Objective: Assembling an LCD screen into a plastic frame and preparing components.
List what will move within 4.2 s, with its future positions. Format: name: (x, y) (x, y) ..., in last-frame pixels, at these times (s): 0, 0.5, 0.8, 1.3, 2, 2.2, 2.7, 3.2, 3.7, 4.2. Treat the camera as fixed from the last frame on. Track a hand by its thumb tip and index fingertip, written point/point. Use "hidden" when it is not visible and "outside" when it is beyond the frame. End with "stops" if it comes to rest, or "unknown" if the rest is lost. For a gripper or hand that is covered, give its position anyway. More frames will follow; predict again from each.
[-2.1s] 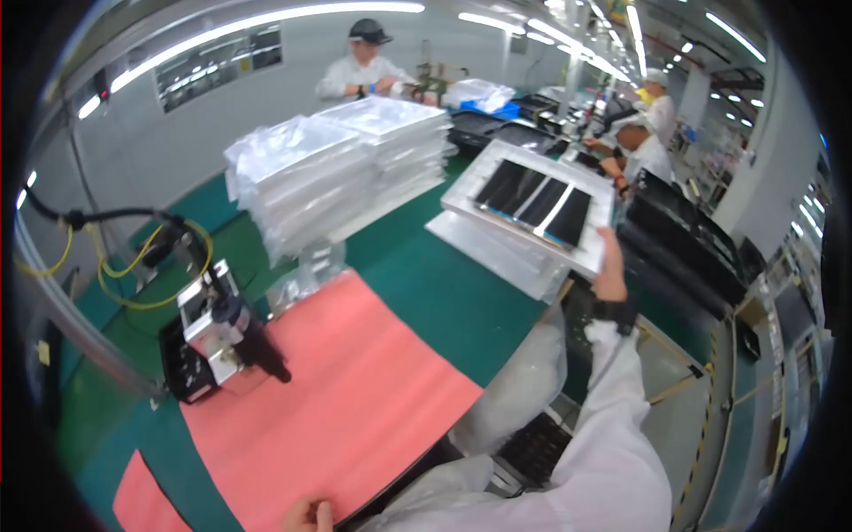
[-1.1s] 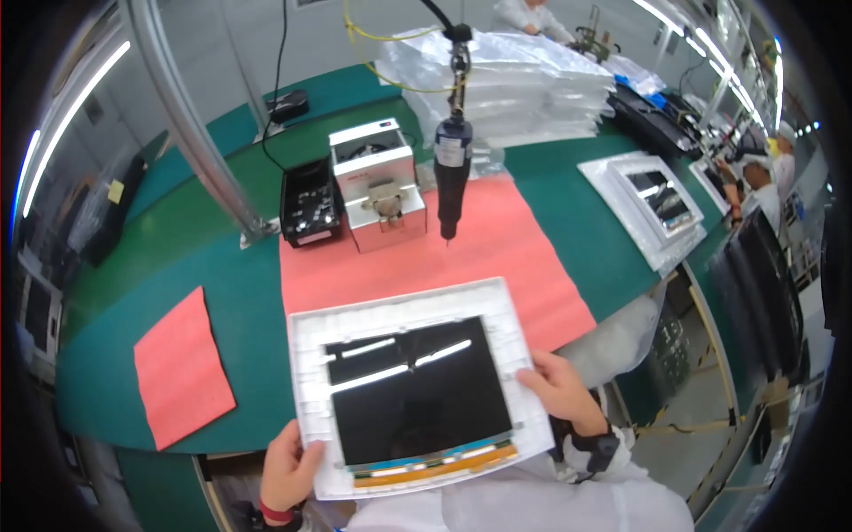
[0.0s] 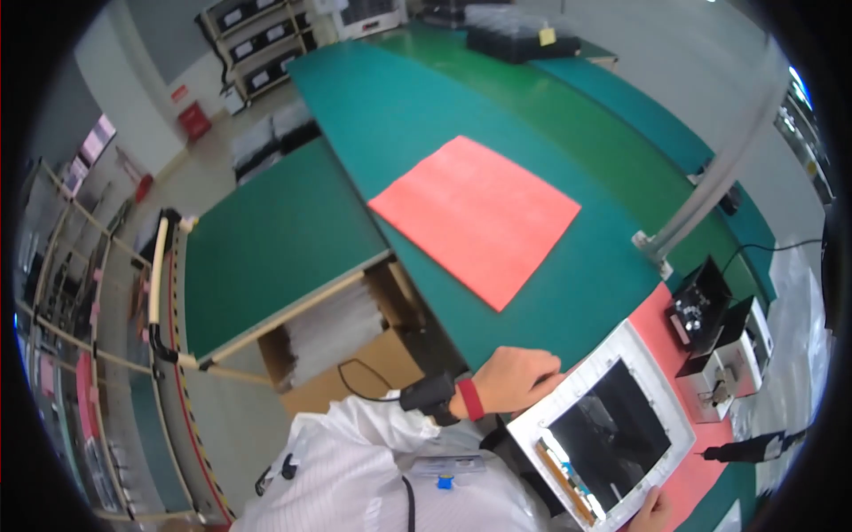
white plastic frame with LCD screen: (608, 435) (607, 426) (609, 421) (594, 450) (570, 507) (581, 510) (584, 503) (590, 513) outside outside
left hand: (560, 375)/(543, 377) (557, 397)/(542, 391) (555, 396)/(549, 384) (533, 405)/(526, 399) (481, 447)/(498, 403) (504, 446)/(528, 404) (535, 400)/(525, 408) (548, 427)/(548, 430) (578, 475)/(591, 461) (583, 481)/(594, 462)
right hand: (652, 489)/(644, 496) (642, 499)/(645, 494) (646, 488)/(644, 494) (624, 506)/(619, 516) outside outside outside outside outside outside

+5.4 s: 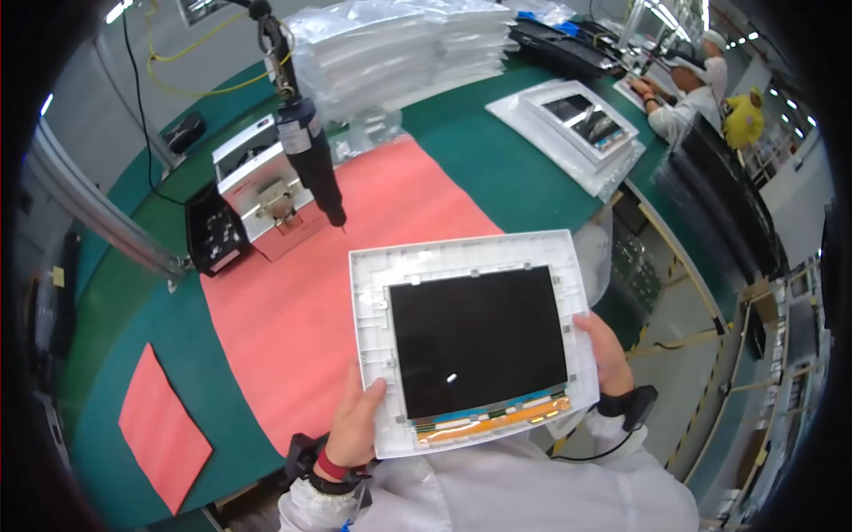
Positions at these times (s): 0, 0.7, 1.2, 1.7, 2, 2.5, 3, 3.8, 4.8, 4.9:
white plastic frame with LCD screen: (477, 343) (478, 342) (478, 339) (477, 339) (477, 339) (477, 345) (498, 328) (608, 163) (450, 185) (444, 186)
left hand: (383, 383)/(376, 347) (386, 381)/(379, 345) (382, 376)/(378, 342) (366, 374)/(376, 360) (361, 372)/(373, 364) (360, 375)/(373, 365) (359, 366)/(379, 340) (373, 396)/(366, 383) (371, 392)/(368, 386) (374, 392)/(371, 388)
right hand: (576, 320)/(560, 305) (578, 321)/(562, 304) (574, 319)/(557, 306) (581, 302)/(554, 305) (577, 301)/(551, 304) (575, 309)/(553, 312) (599, 307)/(581, 300) (670, 206)/(656, 199) (511, 144)/(501, 156) (498, 140)/(489, 153)

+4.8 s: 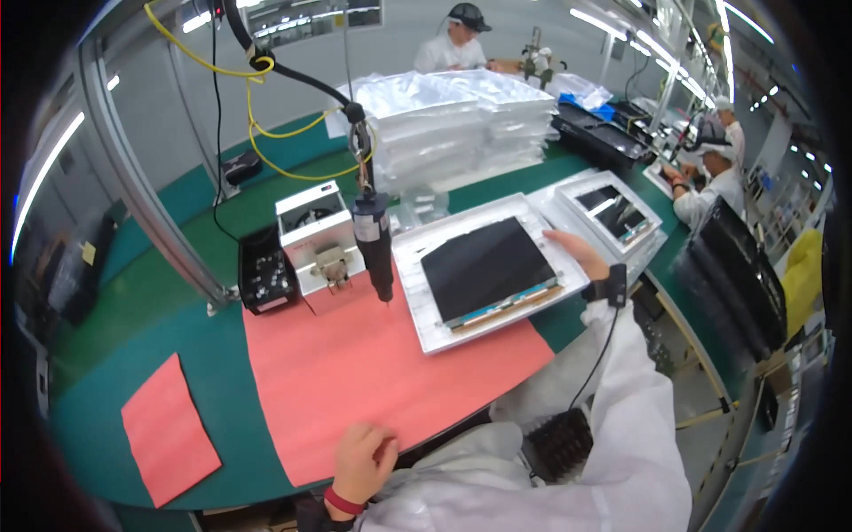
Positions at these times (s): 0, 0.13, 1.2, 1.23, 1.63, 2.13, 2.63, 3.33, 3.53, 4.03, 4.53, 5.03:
white plastic frame with LCD screen: (487, 269) (481, 268) (527, 248) (544, 240) (614, 197) (616, 199) (617, 203) (616, 205) (614, 203) (611, 207) (616, 207) (584, 216)
left hand: (391, 445)/(389, 439) (394, 445)/(392, 441) (391, 444)/(390, 439) (392, 444)/(389, 439) (388, 444)/(388, 437) (386, 445)/(389, 438) (388, 445)/(390, 438) (389, 443)/(391, 438) (387, 444)/(388, 439) (386, 443)/(386, 438) (388, 441)/(389, 435) (329, 434)/(339, 440)
right hand: (546, 235)/(536, 246) (534, 230)/(525, 241) (591, 237)/(583, 241) (607, 233)/(599, 238) (657, 220)/(651, 216) (652, 220)/(649, 218) (653, 222)/(649, 219) (652, 227)/(648, 223) (650, 222)/(643, 218) (647, 229)/(639, 232) (661, 236)/(651, 244) (516, 361)/(514, 362)

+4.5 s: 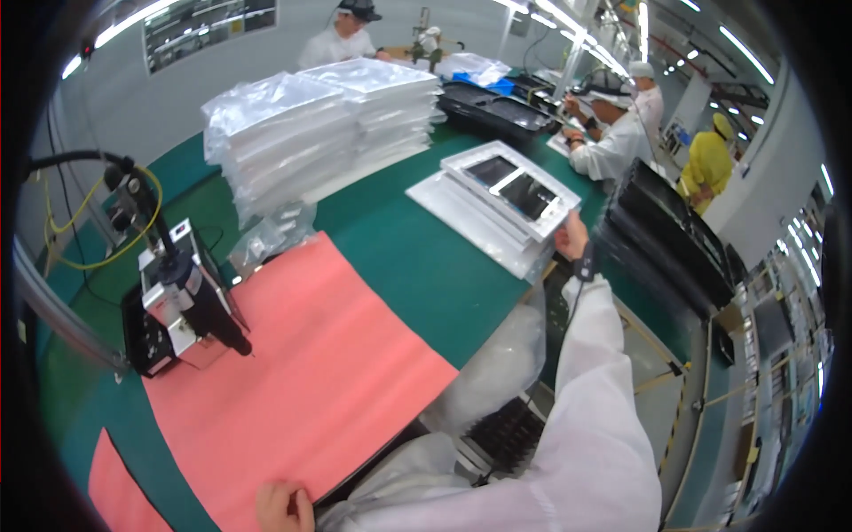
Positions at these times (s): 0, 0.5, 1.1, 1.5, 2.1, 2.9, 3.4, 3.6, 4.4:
white plastic frame with LCD screen: (511, 186) (488, 202) stops
left hand: (302, 492)/(300, 485) (243, 496)/(254, 501) outside outside outside outside outside outside outside
right hand: (567, 209)/(557, 219) (403, 396)/(401, 397) (281, 475)/(282, 475) (278, 474)/(278, 471) (278, 474)/(281, 473) (283, 465)/(279, 461) (279, 463)/(278, 460) (275, 468)/(273, 463) (279, 457)/(275, 442)

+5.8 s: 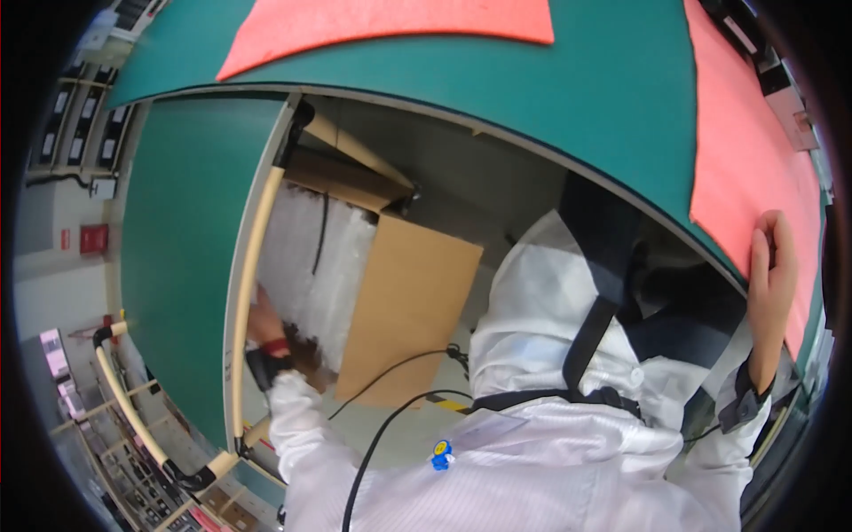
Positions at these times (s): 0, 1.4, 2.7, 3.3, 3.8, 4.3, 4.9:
empty white plastic frame: hidden (713, 160) (536, 18) outside outside outside outside
clear plastic bag: hidden (751, 175) (795, 401) (711, 343) (750, 372) (771, 380) (771, 380)
left hand: (258, 286)/(243, 290) (593, 96)/outside (498, 32)/(509, 44) outside outside outside outside/(591, 18)
right hand: (762, 232)/(762, 227) (779, 285)/(773, 234) (781, 453)/(785, 433) (692, 327)/(692, 327) (737, 366)/(738, 361) (762, 368)/(763, 368) (754, 379)/(761, 362)

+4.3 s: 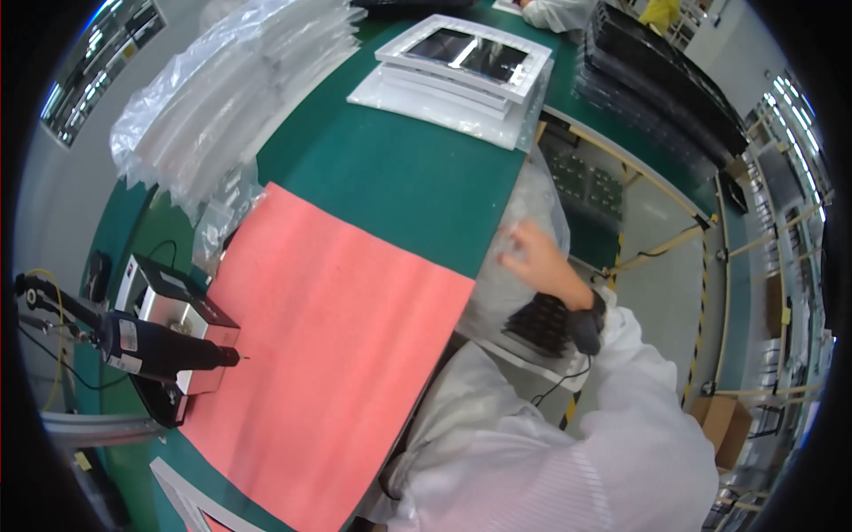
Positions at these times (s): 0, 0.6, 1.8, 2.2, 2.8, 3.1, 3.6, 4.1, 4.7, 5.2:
empty white plastic frame: (197, 512) (210, 515) (319, 495) (270, 499) (273, 497) (272, 494) (271, 492) (259, 502) outside (287, 508)
left hand: (206, 515)/(222, 495) (213, 504)/(231, 487) outside outside outside outside outside outside outside outside
right hand: (501, 255)/(504, 239) (510, 276)/(495, 252) (353, 414)/(323, 390) (290, 409)/(280, 394) (292, 414)/(280, 405) (290, 411)/(284, 405) (284, 417)/(271, 412) (287, 412)/(279, 418) (308, 484)/(266, 473) (326, 434)/(286, 410)

